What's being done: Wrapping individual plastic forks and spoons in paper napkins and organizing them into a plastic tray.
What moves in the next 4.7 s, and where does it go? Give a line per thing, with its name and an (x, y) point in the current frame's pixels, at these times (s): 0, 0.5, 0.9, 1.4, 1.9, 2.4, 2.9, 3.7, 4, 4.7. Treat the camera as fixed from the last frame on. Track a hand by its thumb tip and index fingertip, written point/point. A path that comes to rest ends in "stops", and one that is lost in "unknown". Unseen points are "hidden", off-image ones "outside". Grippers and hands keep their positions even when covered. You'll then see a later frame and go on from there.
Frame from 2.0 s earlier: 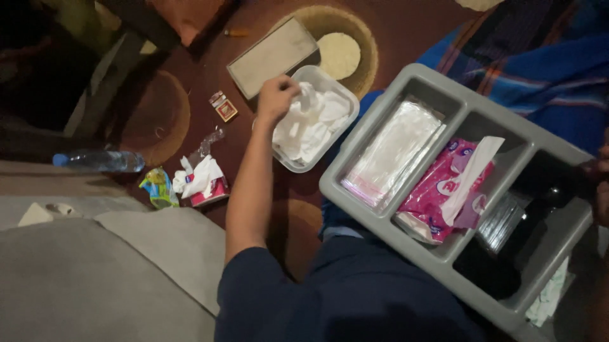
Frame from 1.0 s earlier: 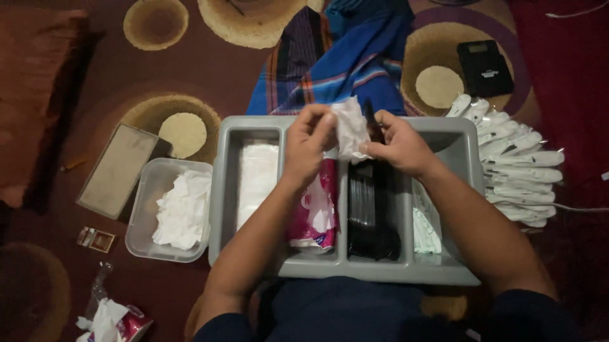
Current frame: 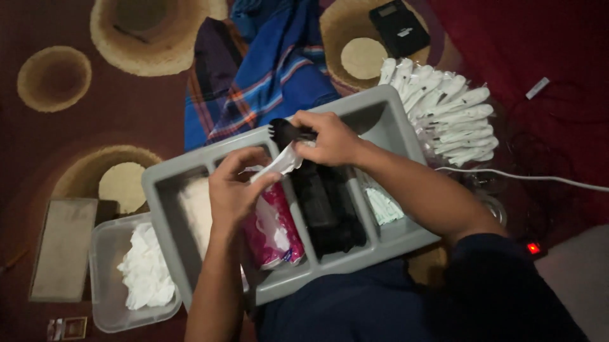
white paper napkin: (283, 162) (275, 161) (263, 149) (270, 141) (273, 139) (272, 141) (270, 141) (261, 143) (272, 164) (298, 125)
black plastic fork and spoon: (288, 132) (294, 129) (305, 123) (325, 96) (331, 94) (334, 91) (334, 88) (290, 141) (288, 140) (294, 140)
left hand: (282, 178)/(263, 155) (261, 161)/(262, 157) (231, 154)/(232, 148) (213, 148)/(213, 142) (209, 146)/(215, 143) (203, 145)/(203, 139) (200, 146)/(202, 141) (257, 127)/(250, 117) (280, 133)/(269, 124) (284, 136)/(270, 111)
right hand: (297, 148)/(294, 136) (305, 139)/(298, 128) (310, 134)/(302, 122) (318, 118)/(318, 106) (317, 102)/(310, 98) (322, 99)/(313, 96) (319, 94)/(314, 92) (304, 154)/(299, 151) (298, 158)/(297, 153) (293, 155)/(288, 149)

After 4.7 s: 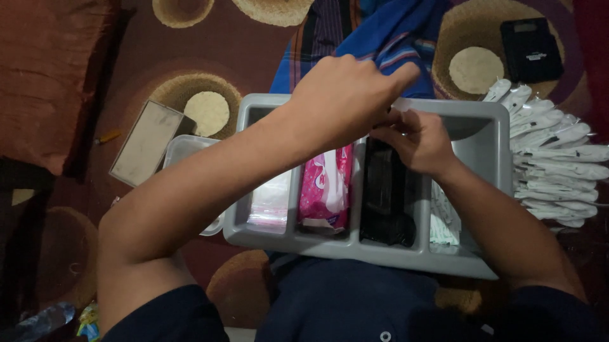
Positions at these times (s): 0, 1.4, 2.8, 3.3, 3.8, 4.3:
white paper napkin: (402, 105) (394, 123) (400, 102) (390, 109) (405, 114) (402, 110)
black plastic fork and spoon: (384, 122) (381, 125) (389, 128) (387, 138) (389, 148) (393, 148)
left hand: (388, 109)/(390, 77) (393, 85)/(386, 74) (362, 153)/(381, 39) (370, 112)/(378, 86) (387, 105)/(391, 107) (380, 128)/(403, 114)
right hand: (378, 135)/(375, 128) (381, 144)/(380, 129) (392, 128)/(393, 109) (388, 135)/(386, 109) (387, 137)/(392, 126) (392, 130)/(396, 128)

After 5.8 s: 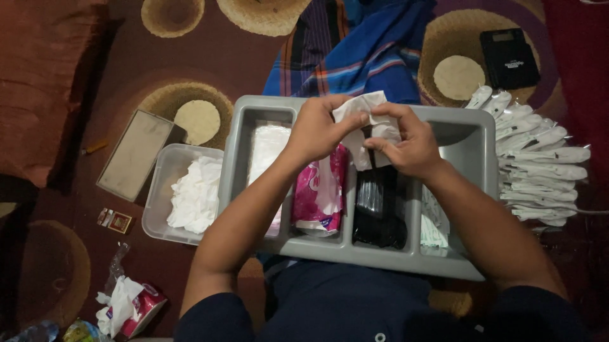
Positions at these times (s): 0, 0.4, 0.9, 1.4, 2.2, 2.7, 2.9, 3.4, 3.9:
white paper napkin: (366, 119) (369, 119) (374, 128) (367, 121) (368, 126) (368, 136) (366, 138) (369, 133) (371, 138)
black plastic fork and spoon: (368, 141) (365, 139) (362, 144) (365, 141) (366, 145) (366, 151) (364, 153) (369, 149) (363, 152)
left hand: (370, 120)/(365, 110) (362, 118)/(358, 109) (369, 131)/(362, 124) (367, 118)/(359, 113) (369, 126)/(363, 118) (370, 132)/(363, 122) (368, 138)/(362, 125) (366, 123)/(362, 117) (370, 127)/(372, 120)
right hand: (357, 143)/(369, 109) (366, 140)/(384, 98) (386, 119)/(391, 110) (382, 133)/(382, 123) (371, 126)/(374, 116) (374, 125)/(367, 120) (374, 130)/(369, 124) (382, 120)/(375, 116) (376, 125)/(372, 116)

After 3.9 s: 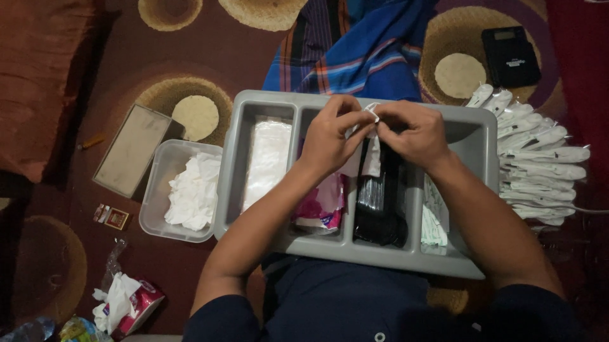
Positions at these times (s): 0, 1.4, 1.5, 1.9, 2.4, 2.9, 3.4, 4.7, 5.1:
white paper napkin: (371, 136) (391, 123) (389, 123) (395, 117) (394, 117) (401, 106) (402, 104) stops
black plastic fork and spoon: (364, 150) (386, 126) (387, 126) (391, 121) (392, 120) (401, 107) stops
left hand: (371, 125)/(373, 118) (366, 139)/(368, 132) (361, 134)/(363, 128) (368, 144)/(369, 140) (374, 145)/(369, 139) (371, 144)/(371, 132) (371, 150)/(371, 135) (359, 139)/(362, 130) (363, 140)/(366, 134)
right hand: (376, 122)/(373, 114) (407, 90)/(409, 86) (409, 89)/(412, 86) (412, 85)/(416, 82) (416, 86)/(417, 83) (425, 80)/(431, 75) (429, 77)/(435, 74) (427, 78)/(431, 76) (425, 79)/(431, 78)

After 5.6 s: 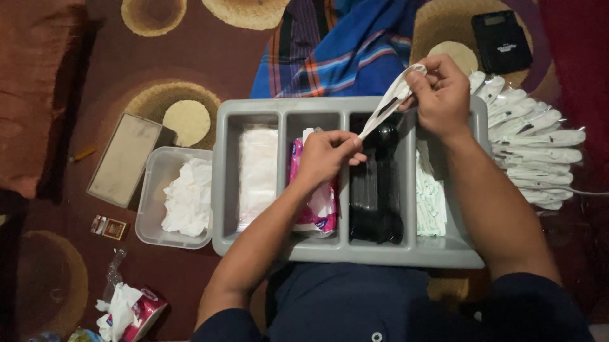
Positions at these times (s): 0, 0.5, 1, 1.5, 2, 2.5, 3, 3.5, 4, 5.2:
white paper napkin: (393, 98) (399, 96) (384, 81) (371, 85) (381, 79) (402, 91) (406, 92) (407, 93) (405, 92) (417, 66)
black plastic fork and spoon: (390, 104) (393, 103) (378, 92) (365, 93) (375, 90) (395, 100) (400, 101) (403, 101) (402, 98) (416, 74)
paper-wrapped toothpick: hidden hidden hidden hidden (441, 133) (388, 131) (389, 128) (390, 128) (388, 124) (395, 111)
left hand: (357, 142)/(362, 146) (361, 143)/(365, 146) (352, 134)/(353, 135) (345, 137)/(346, 137) (354, 139)/(357, 137) (369, 143)/(369, 141) (372, 145)/(374, 141) (371, 150)/(375, 145) (372, 147)/(371, 144) (356, 148)/(362, 143)
right hand: (412, 77)/(418, 71) (428, 91)/(432, 68) (435, 171)/(445, 172) (434, 167)/(446, 165) (452, 124)/(451, 123) (394, 121)/(404, 119) (392, 116)/(404, 115) (392, 118)/(403, 112) (390, 119)/(401, 115) (396, 128)/(398, 119)

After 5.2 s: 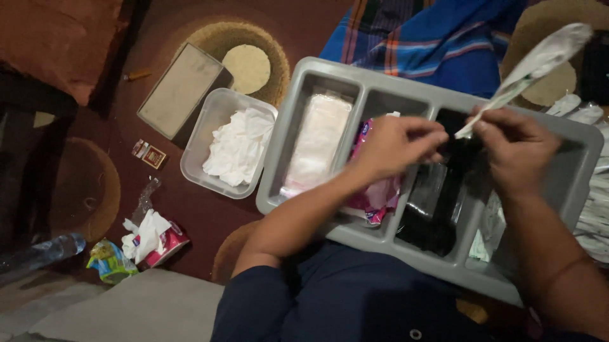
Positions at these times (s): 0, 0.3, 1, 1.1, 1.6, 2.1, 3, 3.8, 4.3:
white paper napkin: (535, 66) (542, 60) (540, 59) (536, 59) (493, 88) (479, 85) (502, 73) (459, 102) (427, 129)
black plastic fork and spoon: (529, 75) (537, 67) (535, 66) (531, 66) (488, 96) (473, 95) (496, 83) (457, 111) (428, 136)
paper-wrapped toothpick: (487, 112) (494, 106) (492, 107) (490, 109) (456, 134) (452, 133) (463, 118) (448, 142) (432, 163)
clear plastic sleeve: hidden hidden (322, 138) (322, 137) (417, 53) (455, 54) (449, 112) (401, 68) (390, 63)
left hand: (439, 141)/(444, 137) (326, 101)/(323, 92) (320, 118)/(318, 116) (316, 120)/(322, 104) (399, 68)/(413, 33) (425, 71)/(450, 32) (442, 132)/(442, 127) (397, 84)/(391, 82) (393, 78)/(386, 74)
right hand: (481, 131)/(488, 121) (494, 118)/(501, 108) (490, 120)/(496, 108) (488, 121)/(494, 112) (456, 151)/(460, 146) (455, 152)/(453, 137) (457, 130)/(466, 118) (453, 156)/(453, 144) (440, 175)/(433, 166)

